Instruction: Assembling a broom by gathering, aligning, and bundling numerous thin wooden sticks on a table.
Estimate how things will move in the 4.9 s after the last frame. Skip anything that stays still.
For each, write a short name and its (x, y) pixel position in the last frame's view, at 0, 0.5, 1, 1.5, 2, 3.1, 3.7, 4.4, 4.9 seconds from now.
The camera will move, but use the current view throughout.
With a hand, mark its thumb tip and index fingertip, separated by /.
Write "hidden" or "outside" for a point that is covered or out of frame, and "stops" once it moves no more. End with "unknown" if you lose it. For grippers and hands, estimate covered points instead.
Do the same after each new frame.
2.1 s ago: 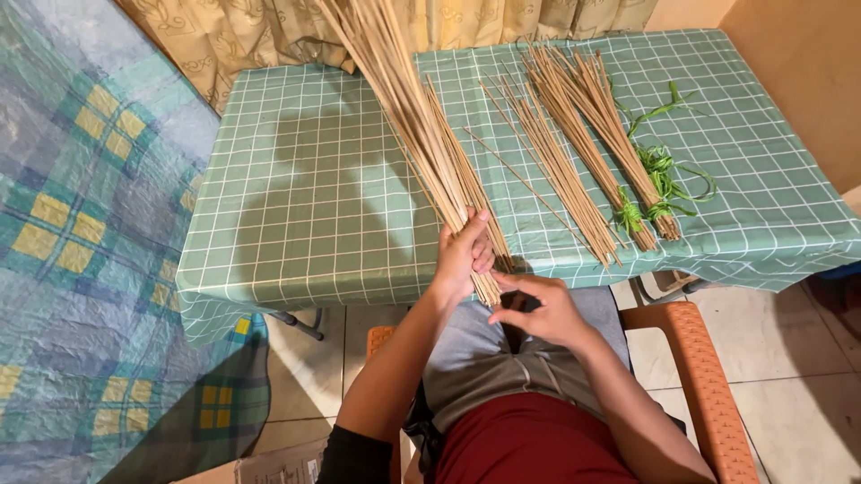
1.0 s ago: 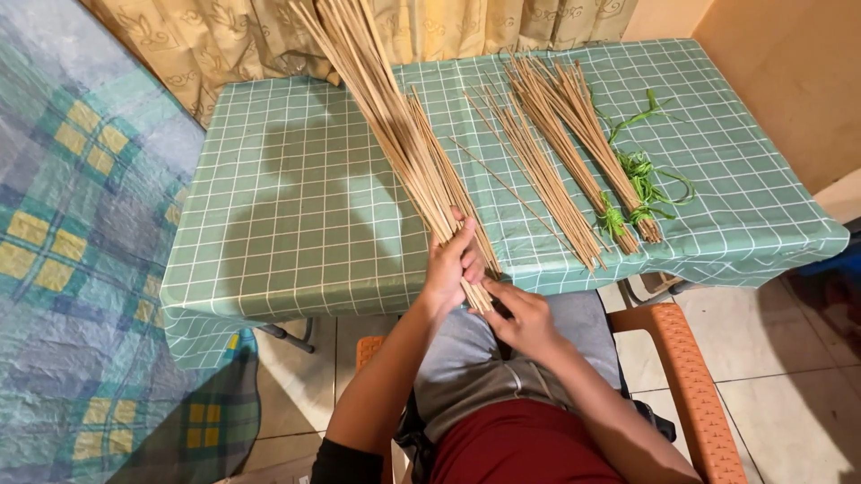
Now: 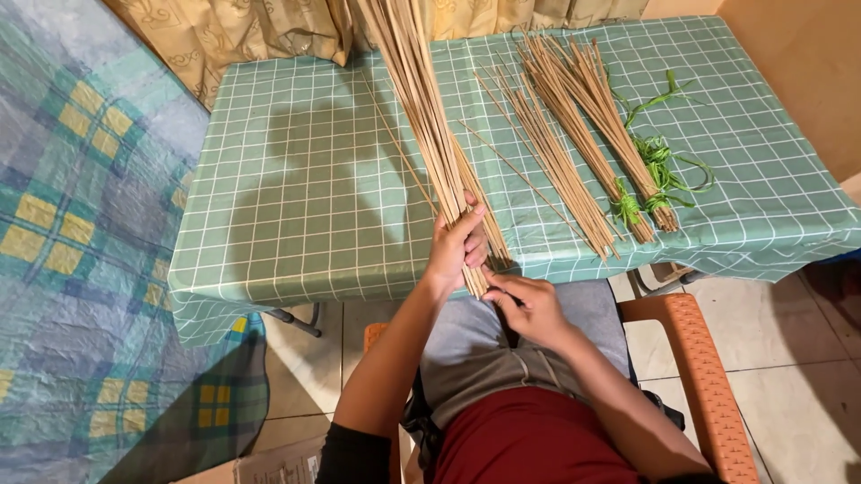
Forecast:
large bundle of thin wooden sticks: (430, 128) (446, 127) (441, 126) (423, 122) (431, 123) (428, 135) (439, 136) (460, 144) (443, 130)
left hand: (479, 206)/(474, 199) (494, 214)/(487, 210) (483, 209)/(485, 229) (477, 201)/(471, 233) (482, 205)/(478, 239) (485, 210)/(472, 216) (498, 223)/(481, 224) (532, 249)/(514, 249) (516, 226)/(502, 219)
right hand: (486, 296)/(485, 280) (488, 300)/(491, 279) (491, 309)/(495, 272) (578, 245)/(585, 232) (591, 235)/(589, 235) (488, 292)/(496, 272) (485, 306)/(495, 266) (484, 292)/(489, 276) (499, 304)/(495, 299)

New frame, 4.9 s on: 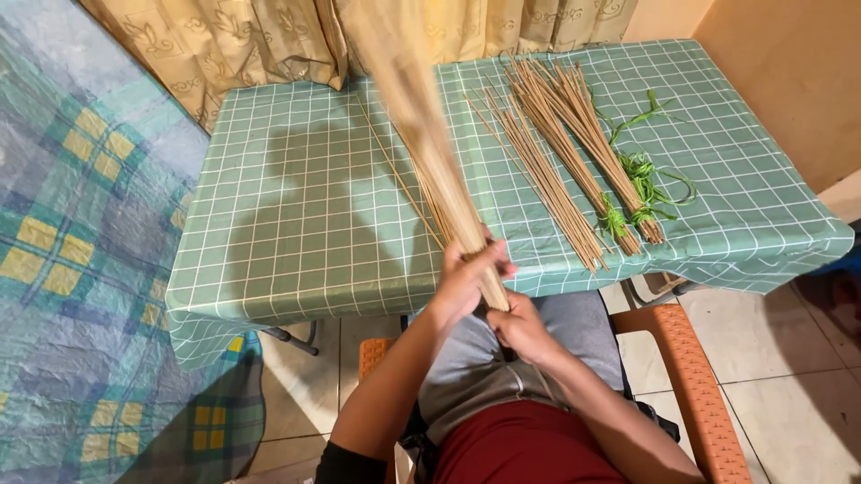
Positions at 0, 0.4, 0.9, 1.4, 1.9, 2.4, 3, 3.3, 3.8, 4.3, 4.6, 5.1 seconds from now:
large bundle of thin wooden sticks: (433, 151) (418, 153) (430, 151) (394, 165) (369, 174) (390, 163) (484, 159) (502, 146) (468, 157) (450, 164) (445, 165) (436, 163)
left hand: (504, 240)/(491, 235) (493, 246)/(472, 261) (500, 247)/(487, 244) (441, 211)/(451, 251) (450, 218)/(445, 254) (471, 229)/(459, 263) (504, 249)/(497, 248) (534, 275)/(529, 272) (493, 235)/(498, 266) (470, 220)/(476, 243) (463, 217)/(470, 239) (459, 216)/(468, 239)
right hand: (492, 318)/(488, 313) (476, 326)/(474, 326) (482, 322)/(477, 317) (468, 327)/(464, 320) (486, 320)/(488, 294) (459, 321)/(453, 288) (476, 296)/(479, 283) (484, 297)/(486, 291) (487, 312)/(492, 294) (576, 256)/(579, 253) (581, 253)/(586, 254) (580, 236)/(585, 235)

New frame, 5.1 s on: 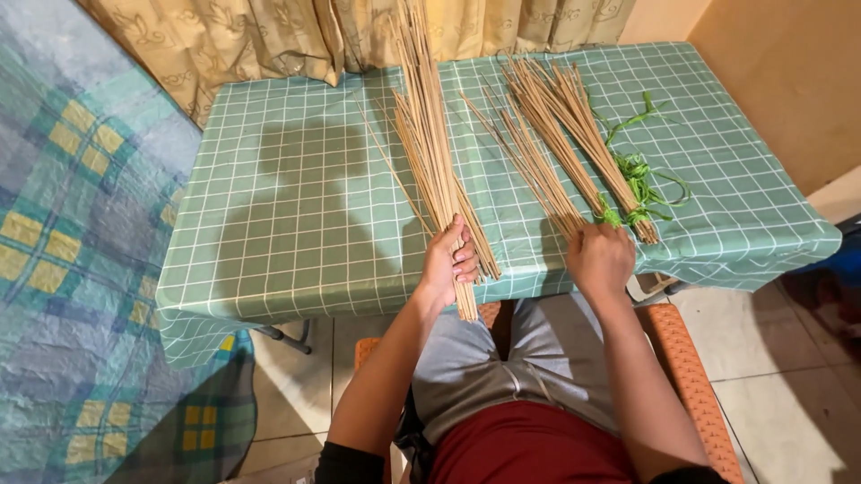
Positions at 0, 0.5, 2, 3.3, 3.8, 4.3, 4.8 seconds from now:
large bundle of thin wooden sticks: (435, 161) (435, 151) (428, 155) (410, 155) (388, 160) (444, 164) (395, 159)
green plastic string: (642, 177) (639, 176) (490, 235) (476, 214) (464, 225) (481, 230) (502, 213)
left hand: (457, 215)/(465, 238) (460, 213)/(465, 237) (473, 223)/(466, 233) (459, 218)/(449, 226) (442, 215)/(439, 223) (473, 224)/(468, 238) (441, 213)/(433, 233)
right hand: (577, 236)/(582, 235) (670, 161)/(674, 149) (497, 207)/(505, 201) (603, 190)/(599, 188) (666, 206)/(680, 201) (493, 239)/(485, 231) (575, 213)/(578, 189)

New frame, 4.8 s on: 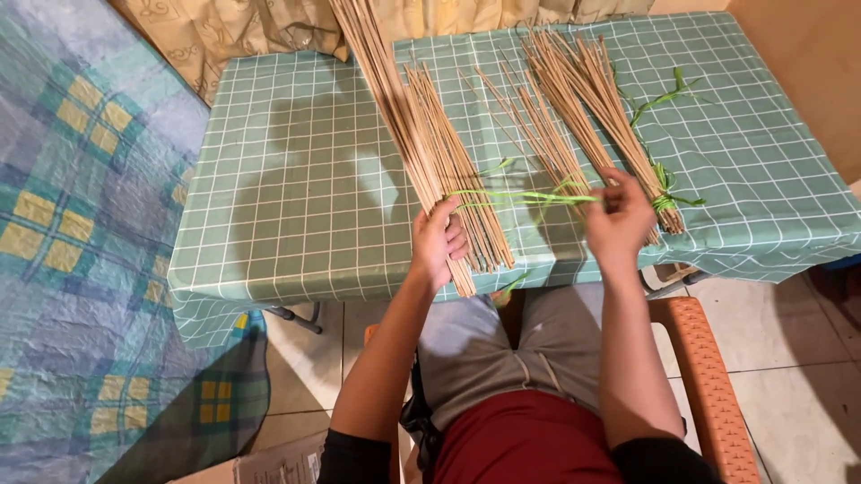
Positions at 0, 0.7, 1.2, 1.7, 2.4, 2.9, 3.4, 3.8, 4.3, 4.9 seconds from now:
large bundle of thin wooden sticks: (408, 138) (425, 136) (398, 139) (365, 137) (434, 139) (363, 151) (351, 151) (352, 209) (351, 200) (382, 228)
green plastic string: (518, 198) (491, 204) (510, 187) (558, 208) (482, 230) (548, 194) (536, 229) (513, 205) (513, 197) (493, 205)
left hand: (454, 196)/(446, 216) (465, 197)/(458, 232) (446, 191)/(442, 222) (429, 188)/(429, 204) (477, 202)/(475, 223) (443, 195)/(440, 236) (471, 204)/(469, 240) (497, 225)/(507, 225) (474, 222)/(483, 227) (473, 212)/(490, 214)
right hand: (594, 198)/(600, 172) (500, 243)/(501, 234) (587, 195)/(579, 191) (742, 214)/(757, 231) (479, 238)/(474, 215) (518, 224)/(540, 223) (466, 269)/(493, 241) (508, 254)/(531, 227) (520, 229)/(549, 223) (506, 234)/(494, 245)

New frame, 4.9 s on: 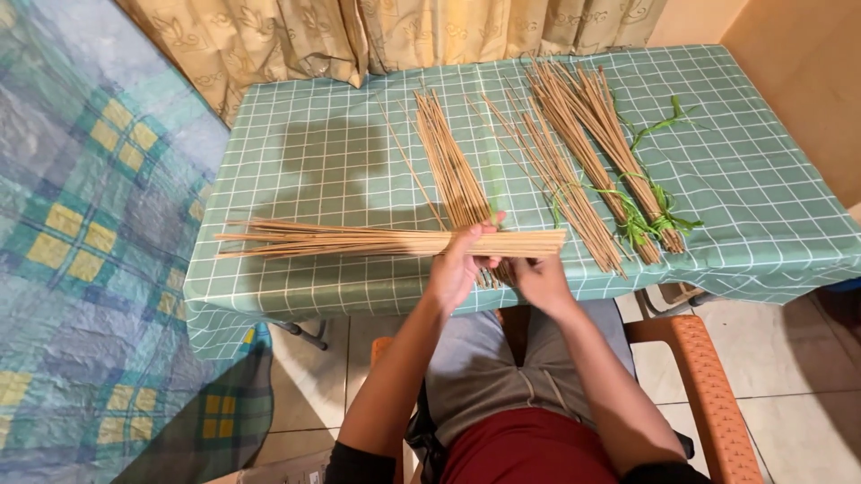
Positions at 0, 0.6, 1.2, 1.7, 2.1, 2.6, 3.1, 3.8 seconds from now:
large bundle of thin wooden sticks: (393, 242) (353, 224) (337, 228) (308, 249) (296, 244) (297, 248) (329, 229) (306, 205)
green plastic string: (499, 222) (509, 255) (515, 259) (520, 248) (501, 208) (494, 245) (520, 266) (506, 237)
left hand: (480, 228)/(497, 230) (483, 232)/(492, 235) (498, 247)/(510, 251) (517, 239)/(523, 251) (476, 190)/(490, 191) (459, 228)/(473, 229) (496, 250)/(505, 261) (486, 216)/(498, 194)
right hand: (512, 250)/(501, 260) (549, 248)/(529, 251) (535, 246)/(539, 248) (556, 254)/(565, 256) (532, 297)/(520, 279) (524, 281)/(528, 279) (543, 255)/(547, 255) (534, 311)/(527, 299)

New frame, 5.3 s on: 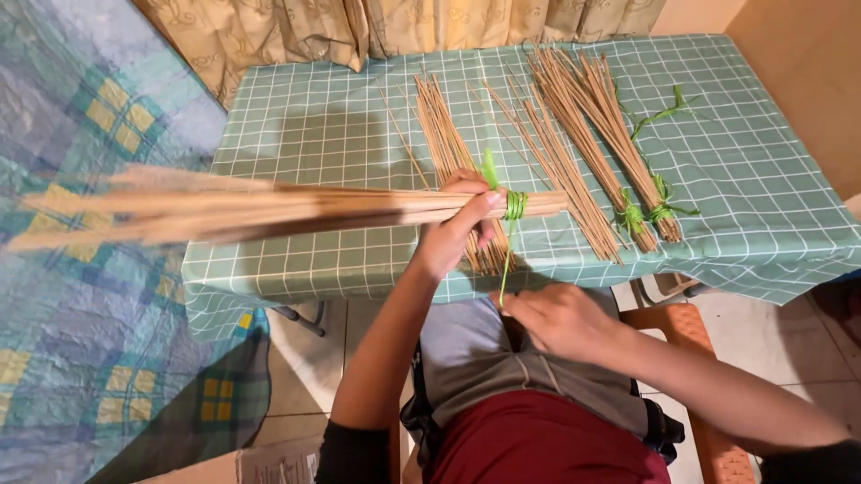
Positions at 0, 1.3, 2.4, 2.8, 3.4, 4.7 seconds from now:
large bundle of thin wooden sticks: (309, 207) (363, 233) (346, 241) (361, 230) (347, 243) (345, 230)
green plastic string: (514, 206) (544, 288) (513, 243) (506, 243) (497, 250) (500, 266)
left hand: (494, 195)/(489, 195) (522, 285)/(524, 286) (492, 239)/(488, 230) (489, 238)/(483, 231) (494, 239)/(491, 233) (503, 254)/(501, 245)
right hand: (521, 315)/(507, 306) (558, 243)/(543, 243) (510, 243)/(525, 215) (505, 250)/(522, 232) (506, 249)/(504, 244) (505, 263)/(505, 252)

